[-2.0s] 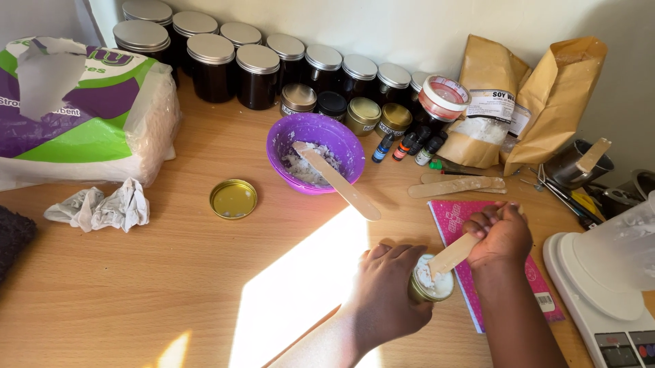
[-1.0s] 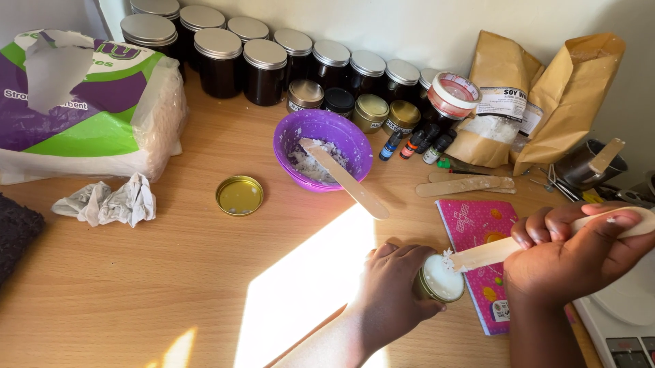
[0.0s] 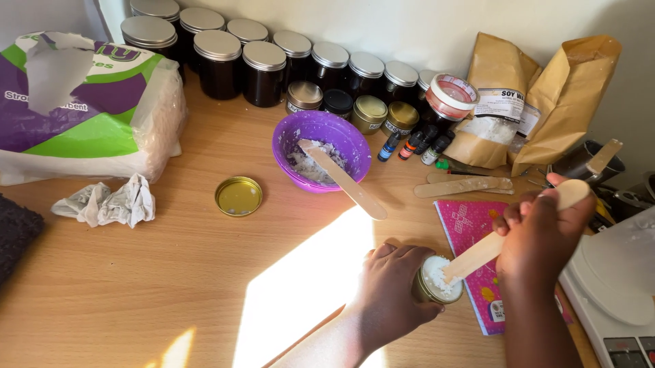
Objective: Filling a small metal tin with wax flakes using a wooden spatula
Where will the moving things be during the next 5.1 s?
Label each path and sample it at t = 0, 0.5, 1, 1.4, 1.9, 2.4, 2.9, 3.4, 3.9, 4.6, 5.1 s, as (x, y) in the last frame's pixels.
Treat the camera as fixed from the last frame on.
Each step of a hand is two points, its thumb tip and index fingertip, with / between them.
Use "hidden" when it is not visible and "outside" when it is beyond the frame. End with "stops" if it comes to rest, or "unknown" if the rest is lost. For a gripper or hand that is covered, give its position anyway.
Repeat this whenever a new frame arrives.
wooden spatula: (506, 237) (533, 234) (543, 236) (537, 237) (533, 239) (524, 236) (515, 234) (491, 232) (511, 234) (543, 241) (545, 241)
left hand: (443, 312)/(436, 263) (444, 313)/(436, 263) (443, 312)/(435, 263) (443, 313)/(436, 265) (443, 315)/(434, 259) (442, 314)/(437, 262) (443, 316)/(438, 259) (443, 313)/(437, 255) (431, 303)/(427, 245) (445, 307)/(425, 243) (443, 307)/(433, 257)
right hand: (547, 199)/(553, 182) (590, 193)/(588, 176) (627, 208)/(612, 205) (628, 208)/(601, 205) (647, 237)/(590, 219) (633, 224)/(578, 216) (614, 212)/(566, 208) (555, 190)/(521, 196) (597, 202)/(554, 203) (647, 226)/(596, 221) (651, 229)/(598, 223)

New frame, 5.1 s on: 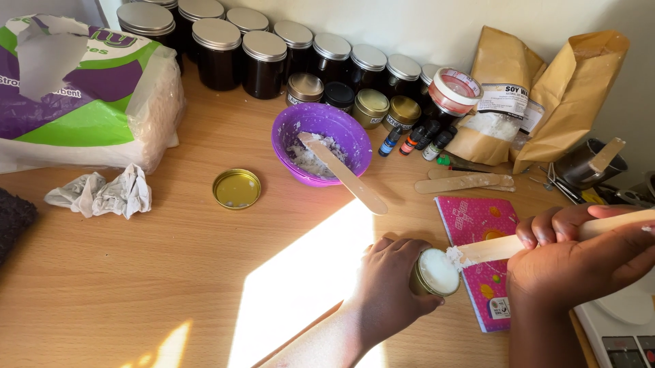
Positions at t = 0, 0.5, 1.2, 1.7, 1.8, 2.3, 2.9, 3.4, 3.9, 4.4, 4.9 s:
wooden spatula: (548, 238) (546, 236) (536, 239) (548, 240) (547, 240) (531, 238) (507, 231) (502, 234) (547, 240) stops
left hand: (442, 304)/(432, 254) (442, 304)/(433, 255) (442, 306)/(435, 255) (443, 308)/(435, 256) (443, 307)/(434, 256) (443, 307)/(434, 256) (442, 308)/(433, 256) (433, 300)/(418, 227) (447, 310)/(430, 240) (445, 307)/(434, 255) (444, 308)/(434, 253)
right hand: outside/(602, 221) (653, 225)/(605, 216) (646, 221)/(589, 212) outside/(604, 221) (650, 225)/(602, 221) (634, 226)/(577, 215) (595, 200)/(550, 202) (577, 199)/(543, 200) (624, 218)/(604, 221) (653, 225)/(600, 222) (652, 226)/(599, 216)

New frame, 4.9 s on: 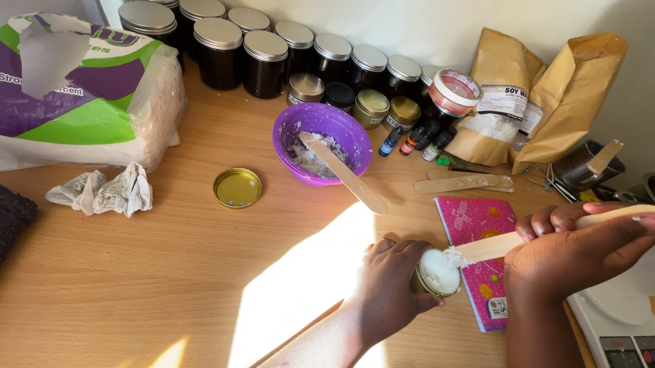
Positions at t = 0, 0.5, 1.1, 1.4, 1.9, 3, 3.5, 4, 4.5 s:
wooden spatula: (542, 237) (526, 235) (485, 231) (506, 233) (545, 239) (513, 233) (489, 231) (524, 234) (540, 240)
right hand: (649, 226)/(597, 217) (633, 225)/(576, 214) (542, 189)/(512, 198) (581, 198)/(542, 199) (622, 213)/(595, 218) (602, 198)/(552, 203) (544, 192)/(513, 199) (619, 201)/(567, 207) (647, 218)/(586, 217)

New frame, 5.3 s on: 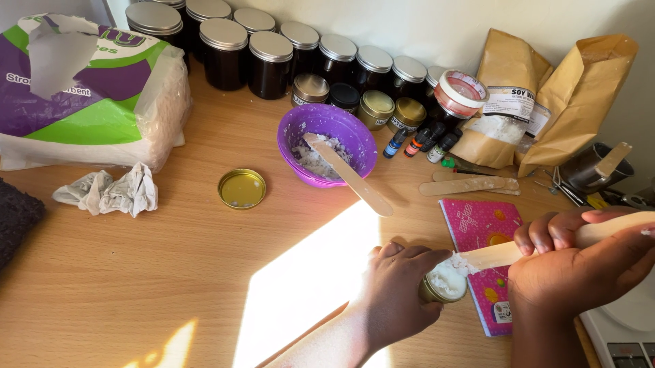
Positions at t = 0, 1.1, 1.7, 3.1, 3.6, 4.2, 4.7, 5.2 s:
wooden spatula: (553, 243) (532, 244) (526, 245) (546, 248) (536, 244) (523, 233) (500, 229) (495, 236)
left hand: (436, 305)/(451, 255) (454, 327)/(453, 255) (456, 324)/(455, 253) (449, 308)/(434, 240) (451, 313)/(444, 259) (450, 312)/(446, 258) (449, 312)/(445, 256) (449, 314)/(441, 267)
right hand: outside/(596, 226) (629, 227)/(558, 226) (609, 231)/(544, 229) (649, 238)/(584, 231) (631, 232)/(571, 225) (623, 205)/(564, 207) (563, 186)/(527, 197) (532, 201)/(517, 205)

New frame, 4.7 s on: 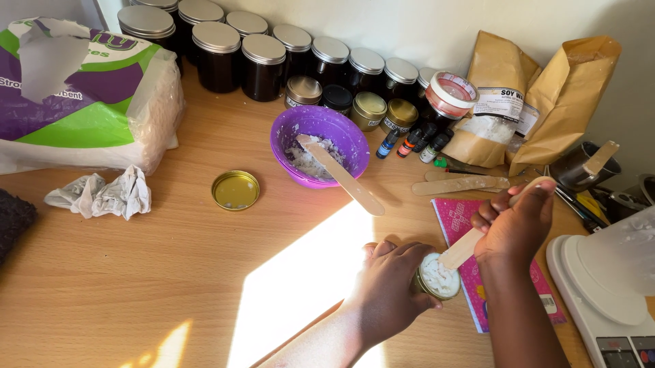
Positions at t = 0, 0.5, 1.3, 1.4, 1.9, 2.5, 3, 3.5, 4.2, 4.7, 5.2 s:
small gold tin of white wax: (437, 277) (437, 280) (369, 131) (351, 117) (328, 111) (337, 117) (331, 118) (336, 118) (319, 87) (336, 274) (351, 271)
wooden spatula: (491, 227) (487, 234) (499, 130) (450, 133) (403, 157) (400, 164) (414, 155) (411, 159) (403, 167) (400, 162) (389, 161)
left hand: (442, 310)/(437, 254) (442, 311)/(433, 265) (366, 173)/(371, 92) (349, 150)/(361, 88) (301, 129)/(341, 90) (307, 133)/(351, 101) (301, 138)/(342, 97) (311, 134)/(348, 97) (295, 112)/(327, 63) (333, 312)/(330, 267) (365, 190)/(362, 203)
right hand: (551, 184)/(516, 195) (522, 199)/(507, 203) (560, 120)/(544, 133) (511, 133)/(481, 130) (438, 174)/(428, 172) (428, 185)/(430, 188) (457, 167)/(446, 171) (453, 163)/(442, 168) (430, 176)/(426, 180) (424, 179)/(428, 165) (411, 178)/(414, 167)

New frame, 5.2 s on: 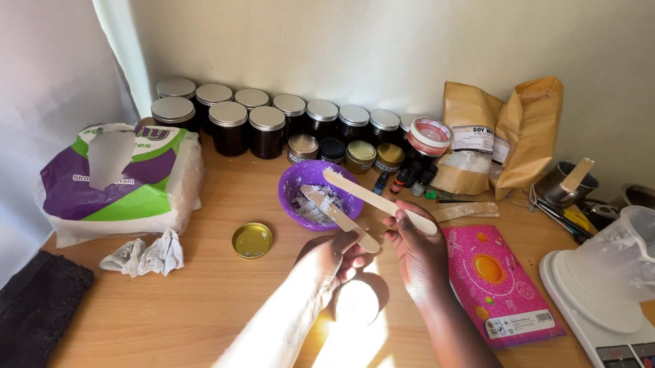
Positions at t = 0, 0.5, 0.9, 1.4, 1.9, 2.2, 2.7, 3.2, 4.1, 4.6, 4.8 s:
wooden spatula: (380, 202) (375, 214) (363, 221) (371, 208) (371, 202) (377, 200) (363, 210) (352, 218) (379, 201) (377, 202) (383, 198)
wooden spatula: (340, 218) (327, 222) (320, 214) (321, 217) (321, 227) (322, 227) (312, 208) (290, 207) (310, 216) (310, 220) (319, 217)
left hand: (361, 229)/(360, 240) (338, 240)/(340, 241) (322, 233)/(320, 240) (322, 249)/(325, 248) (319, 264)/(327, 265) (298, 237)/(313, 249) (296, 243)/(319, 229) (279, 227)/(282, 232) (290, 244)/(295, 245) (290, 242)/(301, 245) (289, 248)/(277, 263)
right hand: (399, 215)/(401, 205) (402, 218)/(397, 217) (396, 223)/(391, 225) (403, 210)/(397, 213) (396, 205)/(392, 208) (405, 207)/(402, 209) (396, 218)/(395, 220) (383, 225)/(383, 226) (402, 208)/(400, 209) (399, 209)/(397, 210) (423, 208)/(404, 195)

